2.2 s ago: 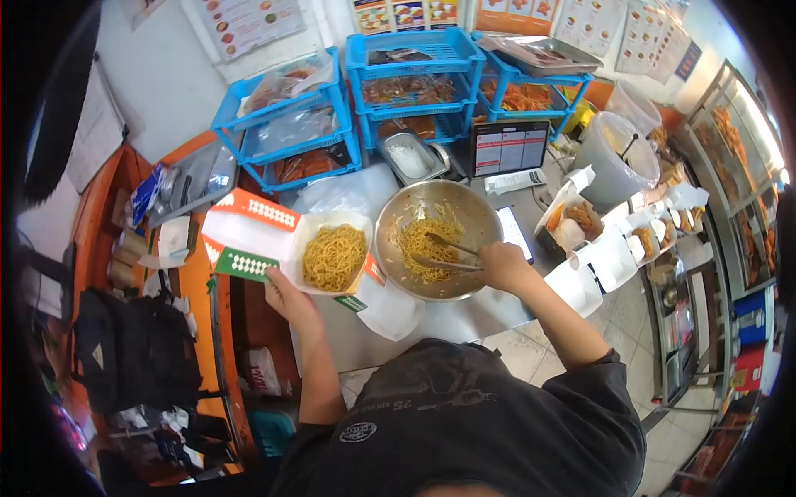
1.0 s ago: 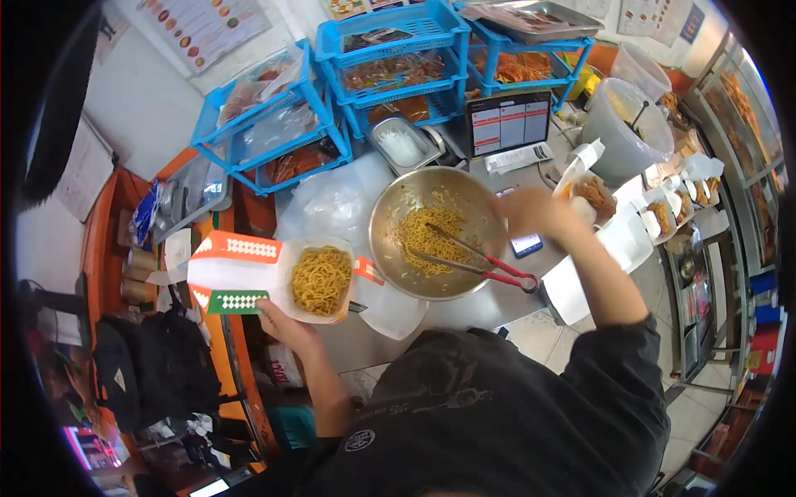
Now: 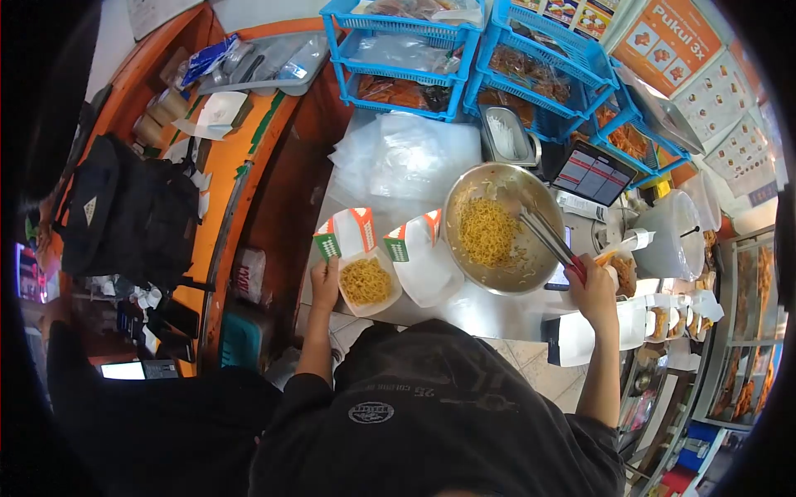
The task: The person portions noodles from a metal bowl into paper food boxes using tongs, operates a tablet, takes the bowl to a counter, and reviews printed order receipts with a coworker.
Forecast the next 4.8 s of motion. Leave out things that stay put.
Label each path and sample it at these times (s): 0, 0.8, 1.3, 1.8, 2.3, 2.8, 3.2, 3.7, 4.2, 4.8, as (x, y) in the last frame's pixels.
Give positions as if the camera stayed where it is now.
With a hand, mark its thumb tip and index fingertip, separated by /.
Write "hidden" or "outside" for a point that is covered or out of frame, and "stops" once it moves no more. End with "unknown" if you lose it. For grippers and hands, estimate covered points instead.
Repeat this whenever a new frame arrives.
orange and green paper noodle box: (357, 263) (369, 250) stops
metal tongs with red handles: (553, 244) (538, 256) (545, 273) (589, 260) (509, 320) (526, 361) (611, 296) (686, 157) (503, 258) (488, 282)
large metal mixing bowl: (504, 229) (504, 229) (523, 231) (546, 226) (452, 323) (410, 373) (423, 373) (434, 373) stops
left hand: (333, 256)/(338, 260) (401, 232)/(398, 219) (480, 195)/(470, 183) (498, 174)/(486, 171) (356, 315)/(344, 318) (323, 379)/(314, 383) (346, 393)/(336, 398) (365, 406)/(355, 412) (371, 408)/(361, 417) (368, 410)/(359, 418)
right hand: (570, 273)/(577, 269) (560, 280)/(564, 279) (559, 302)/(563, 299) (611, 296)/(619, 273) (552, 347)/(555, 335) (578, 393)/(582, 381) (667, 349)/(676, 327) (714, 251)/(719, 210) (553, 270)/(548, 257) (526, 265)/(520, 262)

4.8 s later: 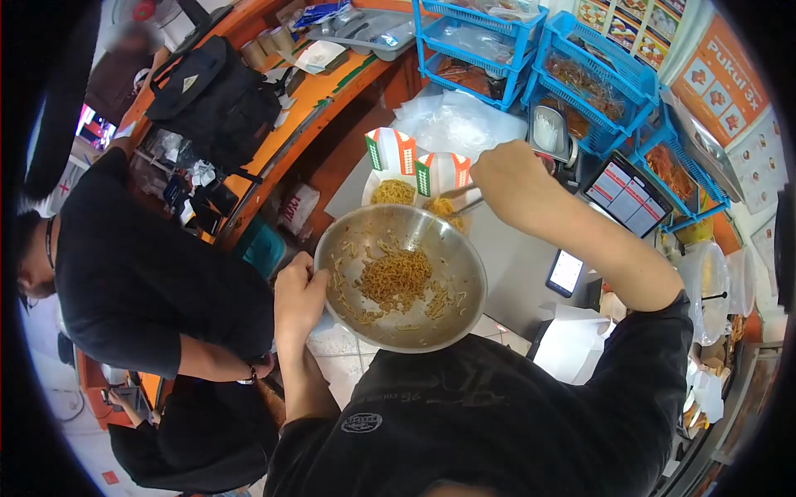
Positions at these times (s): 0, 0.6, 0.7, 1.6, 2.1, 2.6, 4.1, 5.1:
metal tongs with red handles: (466, 200) (473, 222) (477, 203) (494, 216) (477, 248) (418, 222) (402, 224) (395, 280)
large metal mixing bowl: (399, 278) (394, 275) (392, 273) (390, 268) (383, 268) (374, 273) (361, 280) (363, 244)
left hand: (320, 273)/(310, 279) (319, 265)/(308, 274) (318, 265)/(309, 273) (315, 258)/(305, 264) (309, 266)/(300, 272) (303, 251)/(297, 256) (307, 216)/(298, 219) (300, 230)/(294, 233)
right hand: (499, 187)/(496, 185) (514, 235)/(505, 224) (528, 222)/(521, 211) (536, 246)/(536, 231) (516, 274)/(516, 255) (492, 231)/(475, 211) (466, 193)/(447, 185) (450, 295)/(444, 279)

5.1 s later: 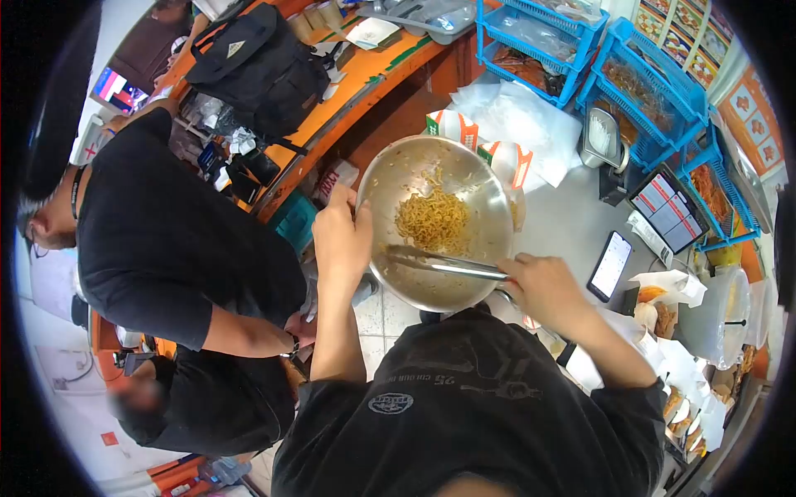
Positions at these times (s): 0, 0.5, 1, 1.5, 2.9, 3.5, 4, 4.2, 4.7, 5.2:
metal tongs with red handles: (454, 265) (455, 263) (468, 255) (482, 249) (456, 163) (480, 200) (472, 182) (481, 188) (464, 234) (510, 235)
large metal mixing bowl: (435, 224) (430, 222) (423, 221) (412, 224) (370, 189) (360, 197) (353, 202) (355, 202) (406, 214) (436, 218)
left hand: (363, 203)/(355, 205) (360, 207)/(353, 213) (354, 204)/(347, 210) (338, 207)/(330, 212) (305, 169)/(297, 168) (293, 180)/(287, 179) (288, 186)/(282, 186) (291, 185)/(286, 185) (339, 189)/(331, 187) (363, 187)/(355, 183)
right hand: (508, 285)/(504, 268) (497, 292)/(498, 275) (508, 288)/(505, 271) (521, 289)/(523, 256) (514, 199)/(512, 181) (509, 224)/(513, 216) (507, 206)/(509, 201) (513, 218)/(521, 206) (501, 271)/(505, 242) (543, 269)/(546, 257)

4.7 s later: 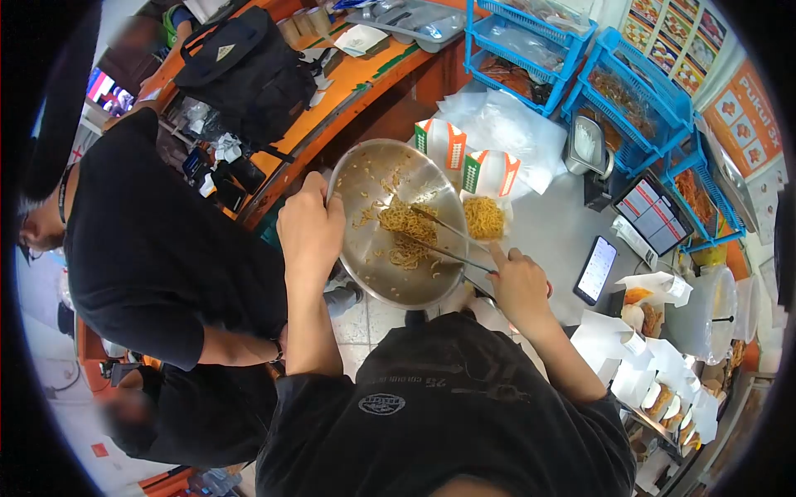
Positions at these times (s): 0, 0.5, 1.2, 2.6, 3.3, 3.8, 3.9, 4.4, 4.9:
metal tongs with red handles: (454, 242) (499, 242) (529, 242) (543, 228) (528, 234) (466, 235) (429, 252) (437, 226) (438, 215)
large metal mixing bowl: (398, 224) (428, 227) (437, 234) (420, 241) (410, 246) (386, 212) (385, 201) (373, 188) (384, 176)
left hand: (332, 198)/(324, 196) (356, 196)/(348, 192) (370, 197)/(362, 197) (348, 208)/(338, 211) (343, 217)/(334, 217) (321, 181)/(313, 177) (320, 167)/(312, 165) (320, 144)/(321, 136) (334, 126)/(336, 109)
right hand: (491, 278)/(495, 250) (532, 275)/(534, 263) (549, 273)/(554, 260) (570, 271)/(575, 261) (559, 263)/(564, 252) (521, 261)/(521, 254) (478, 275)/(481, 265) (473, 250)/(475, 240) (475, 240)/(477, 233)

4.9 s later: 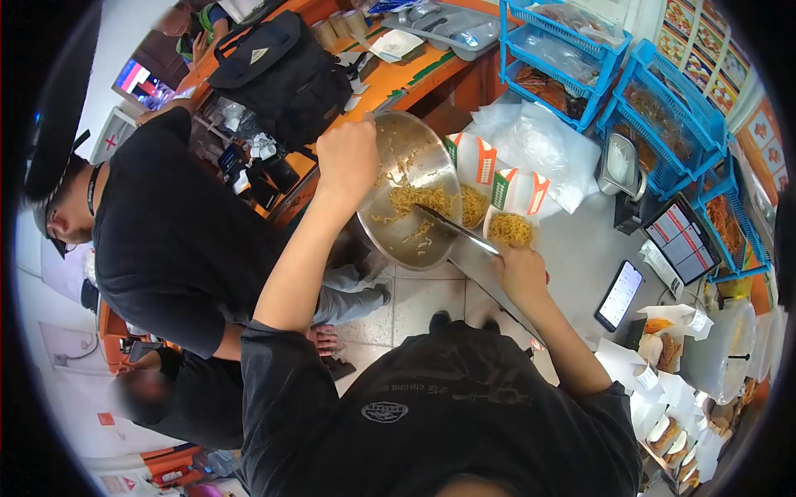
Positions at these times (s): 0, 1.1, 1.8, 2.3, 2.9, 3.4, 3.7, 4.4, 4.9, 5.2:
metal tongs with red handles: (463, 231) (462, 251) (451, 248) (466, 227) (458, 264) (486, 226) (476, 236) (477, 255) (495, 230) (482, 235)
large metal mixing bowl: (408, 191) (427, 212) (436, 213) (435, 212) (432, 211) (421, 211) (423, 211) (426, 211) (435, 209) (431, 217)
left hand: (360, 140)/(362, 123) (385, 154)/(385, 153) (387, 155)/(390, 147) (384, 153)/(385, 151) (380, 156)/(382, 147) (383, 152)/(383, 151) (387, 150)/(387, 150) (387, 150)/(387, 149) (380, 152)/(378, 151) (379, 158)/(379, 157)
right hand: (497, 260)/(500, 252) (500, 280)/(498, 270) (479, 276)/(482, 273) (486, 262)/(490, 259) (494, 294)/(495, 284) (517, 259)/(518, 249) (506, 268)/(510, 260) (514, 283)/(512, 271) (529, 257)/(526, 244) (517, 261)/(514, 249)

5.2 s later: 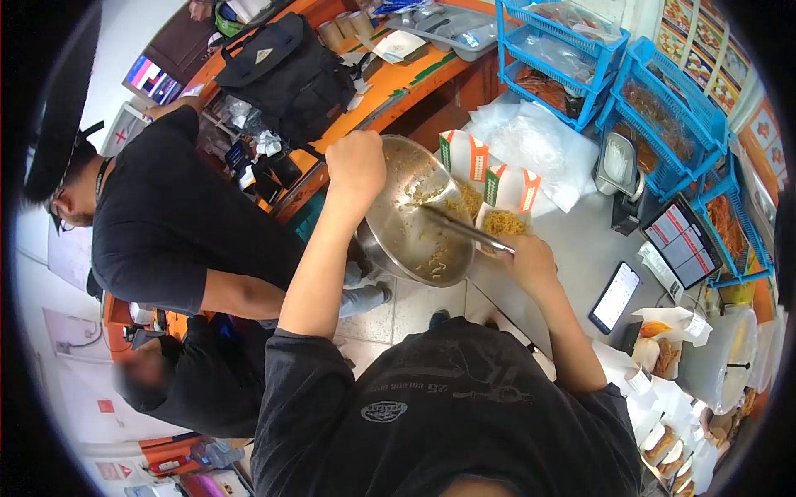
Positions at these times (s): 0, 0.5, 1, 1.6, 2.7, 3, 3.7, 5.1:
metal tongs with red handles: (470, 230) (449, 232) (460, 223) (465, 224) (485, 222) (464, 239) (468, 234) (492, 304)
large metal mixing bowl: (417, 210) (417, 213) (413, 214) (414, 215) (411, 212) (406, 212) (402, 215) (447, 232)
left hand: (368, 153)/(368, 152) (366, 156)/(367, 154) (360, 159)/(361, 158) (359, 162)/(359, 160) (359, 159)/(360, 158) (356, 160)/(357, 158) (350, 164)/(349, 162) (393, 172)/(400, 150)
right hand: (505, 257)/(502, 244) (486, 258)/(488, 253) (484, 262)/(491, 256) (491, 260)/(496, 254) (510, 258)/(514, 249) (496, 268)/(499, 261) (500, 262)/(501, 251) (536, 324)/(537, 316)

